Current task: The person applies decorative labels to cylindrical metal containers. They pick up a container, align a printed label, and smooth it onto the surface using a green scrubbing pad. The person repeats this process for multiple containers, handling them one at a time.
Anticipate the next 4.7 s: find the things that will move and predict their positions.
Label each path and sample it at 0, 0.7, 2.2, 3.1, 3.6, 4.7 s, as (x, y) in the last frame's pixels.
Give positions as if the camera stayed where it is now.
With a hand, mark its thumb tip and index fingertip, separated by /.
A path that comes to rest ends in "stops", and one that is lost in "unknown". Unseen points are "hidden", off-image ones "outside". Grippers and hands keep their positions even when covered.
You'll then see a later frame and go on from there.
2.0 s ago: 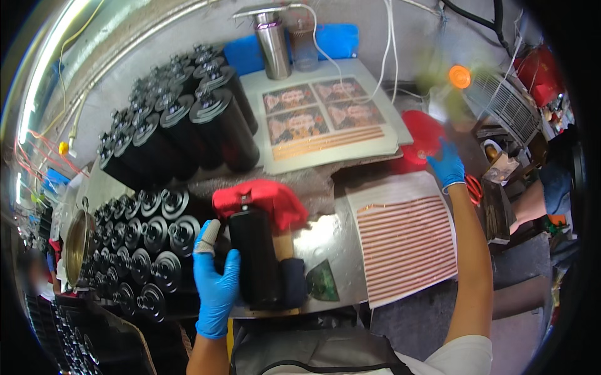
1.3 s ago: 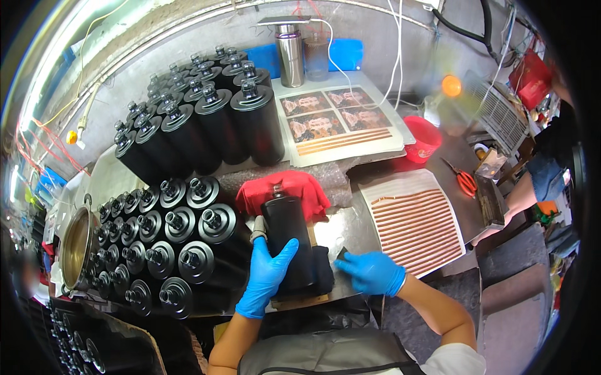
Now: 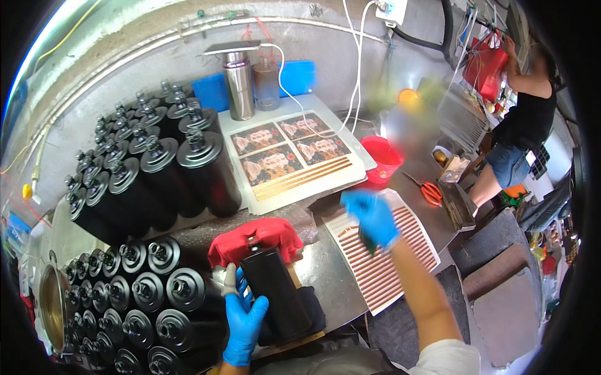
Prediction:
black cylindrical bottle: (276, 292) (279, 287) (268, 255) (268, 255) (268, 255) (275, 290)
green scraper pad: (368, 241) (368, 157) (320, 282) (314, 281) (311, 281) (328, 325)
printed decorative label: (321, 147) (341, 146) (284, 298) (274, 294) (277, 293) (276, 285)
left hand: (269, 298)/(240, 268) (284, 287)/(264, 267) (263, 297)/(244, 281) (240, 269)/(239, 264) (243, 266)/(241, 266) (257, 291)/(251, 272)
right hand: (349, 205)/(345, 199) (359, 146)/(369, 142) (276, 261)/(281, 261) (281, 253)/(280, 256) (280, 251)/(281, 255) (304, 300)/(305, 301)

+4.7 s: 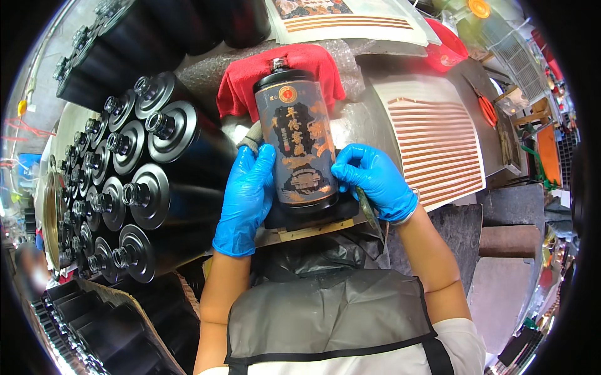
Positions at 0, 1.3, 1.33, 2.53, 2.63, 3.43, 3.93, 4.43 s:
green scraper pad: (367, 208) (355, 154) (356, 155) (363, 163) (364, 166) (360, 156) (384, 195) (372, 212)
printed decorative label: (298, 142) (297, 147) (297, 148) (297, 155) (296, 156) (301, 151) (298, 146) (297, 141)
left hand: (270, 147)/(266, 124) (247, 133)/(257, 119) (249, 130)/(262, 116) (252, 130)/(277, 127) (260, 132)/(276, 127) (253, 119)/(277, 111) (257, 170)/(257, 148) (283, 188)/(265, 155)
right hand: (333, 169)/(334, 172) (314, 115)/(322, 123) (314, 115)/(322, 123) (318, 133)/(328, 131) (320, 142)/(329, 135) (322, 110)/(322, 128) (342, 157)/(344, 161) (328, 184)/(338, 181)

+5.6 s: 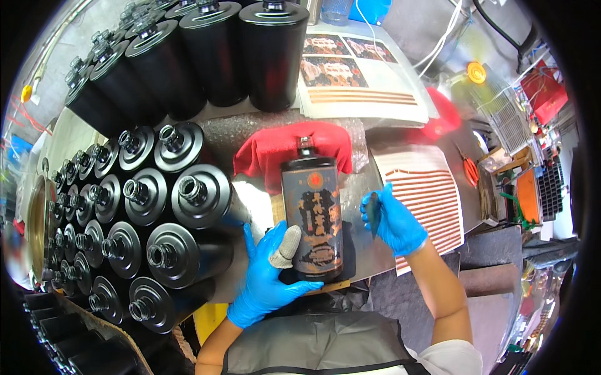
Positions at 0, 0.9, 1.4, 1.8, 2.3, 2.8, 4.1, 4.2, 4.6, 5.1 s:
green scraper pad: (374, 214) (332, 219) (318, 247) (326, 241) (336, 234) hidden (343, 281) (340, 281) (353, 258) hidden
printed decorative label: (316, 220) (325, 208) (323, 206) (316, 217) (307, 217) (304, 213) (297, 217) (300, 218) (316, 217) (313, 221)
left hand: (319, 286)/(296, 228) (325, 267)/(297, 225) (328, 267)/(291, 231) (315, 283)/(278, 238) (305, 277)/(294, 232) (310, 274)/(283, 229) (305, 277)/(266, 212) (306, 278)/(269, 217) (304, 253)/(293, 205) (317, 288)/(294, 212)
right hand: (369, 196)/(363, 206) (324, 209)/(317, 196) (325, 255)/(317, 248) (339, 255)/(329, 248) (358, 248)/(347, 249) (328, 273)/(321, 263) (352, 286)/(348, 290) (354, 288)/(352, 285) (350, 266)/(348, 249) (337, 256)/(334, 239)

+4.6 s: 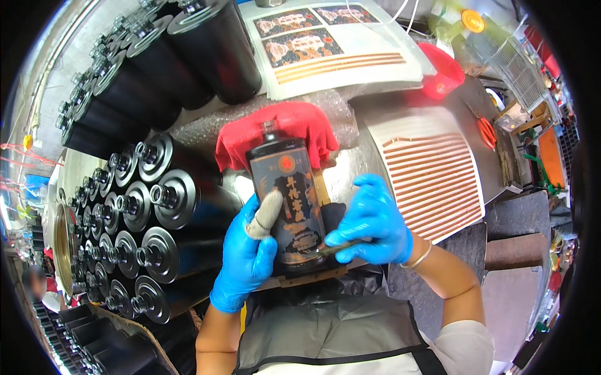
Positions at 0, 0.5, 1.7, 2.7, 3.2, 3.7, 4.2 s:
black cylindrical bottle: (288, 202) (289, 204) (292, 200) (289, 202) (288, 206) (269, 177) (269, 177)
green scraper pad: (336, 247) hidden hidden (425, 151) (436, 151) (404, 175) (373, 184)
printed decorative label: (290, 205) (293, 209) (300, 203) (294, 207) (302, 209) (287, 184) (287, 184)
thin copper decal strip: (422, 138) (422, 138) (422, 138) (392, 140) (401, 130) (348, 148) (283, 167)
left hand: (283, 245)/(269, 195) (308, 278)/(274, 201) (317, 276)/(279, 210) (248, 224)/(279, 205) (306, 258)/(267, 206) (306, 269)/(222, 185) (265, 184)/(196, 150)
right hand: (336, 256)/(329, 238) (313, 247)/(305, 229) (352, 277)/(346, 263) (394, 146)/(392, 137) (403, 134)/(400, 127) (361, 158)/(342, 133) (307, 169)/(301, 171)

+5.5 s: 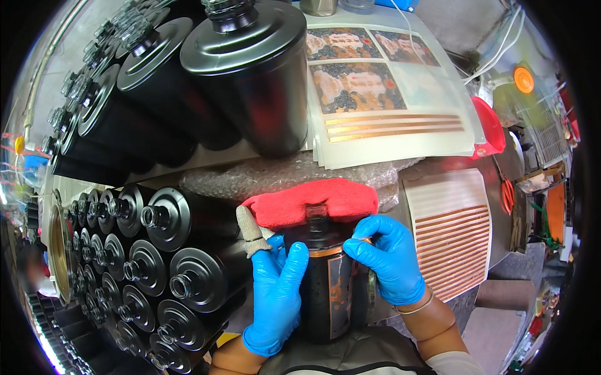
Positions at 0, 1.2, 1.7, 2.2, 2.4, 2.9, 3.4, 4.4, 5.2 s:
black cylindrical bottle: (325, 281) (323, 277) (322, 277) (332, 273) (330, 276) (322, 279) (323, 278) (320, 266) (333, 274)
green scraper pad: (372, 286) (366, 287) (369, 289) (371, 287) (371, 290) (391, 292) (401, 292) (395, 274) (384, 284)
printed decorative label: (340, 292) (327, 286) (325, 286) (337, 277) (331, 282) (322, 286) (319, 284) (314, 265) hidden
thin copper decal strip: (326, 251) (319, 257) (321, 256) (339, 257) (335, 259) (328, 263) (331, 256) (317, 261) (342, 259)
left hand: (297, 247)/(244, 216) (351, 299)/(283, 232) (340, 297)/(281, 233) (336, 292)/(321, 242) (353, 291)/(309, 240) (356, 312)/(318, 241) (340, 300)/(280, 233) (355, 289)/(334, 237) (354, 285)/(315, 234)
right hand: (345, 245)/(352, 243) (345, 246)/(354, 240) (349, 245)/(356, 236) (353, 242)/(359, 234) (352, 241)/(358, 233) (351, 249)/(359, 244) (363, 254)/(370, 246) (372, 232)/(375, 225) (364, 238)/(369, 229)

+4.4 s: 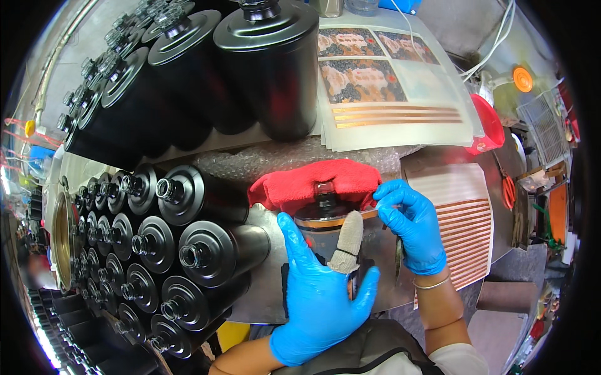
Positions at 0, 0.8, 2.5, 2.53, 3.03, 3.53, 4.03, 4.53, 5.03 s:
black cylindrical bottle: (327, 244) (339, 251) (337, 255) (334, 255) (332, 258) (332, 259) (323, 255) (324, 263) (326, 261)
green scraper pad: (399, 255) (389, 264) (380, 268) (381, 267) (376, 273) (374, 276) (373, 274) hidden hidden
thin copper decal strip: (327, 223) (347, 220) (341, 221) (344, 219) (330, 223) (328, 221) (315, 222) (325, 221) (324, 224)
left hand: (361, 270)/(341, 214) (359, 267)/(322, 210) (348, 271)/(321, 214) (350, 271)/(330, 214) (354, 272)/(301, 211) (355, 270)/(291, 215) (353, 266)/(338, 211) (300, 226)/(300, 202) (307, 229)/(301, 206)
right hand: (376, 214)/(379, 207) (368, 218)/(373, 210) (357, 219)/(360, 213) (358, 219)/(361, 214) (354, 223)/(357, 213) (358, 222)/(360, 213) (359, 214)/(358, 208) (332, 282)/(349, 272) (329, 286)/(347, 275)

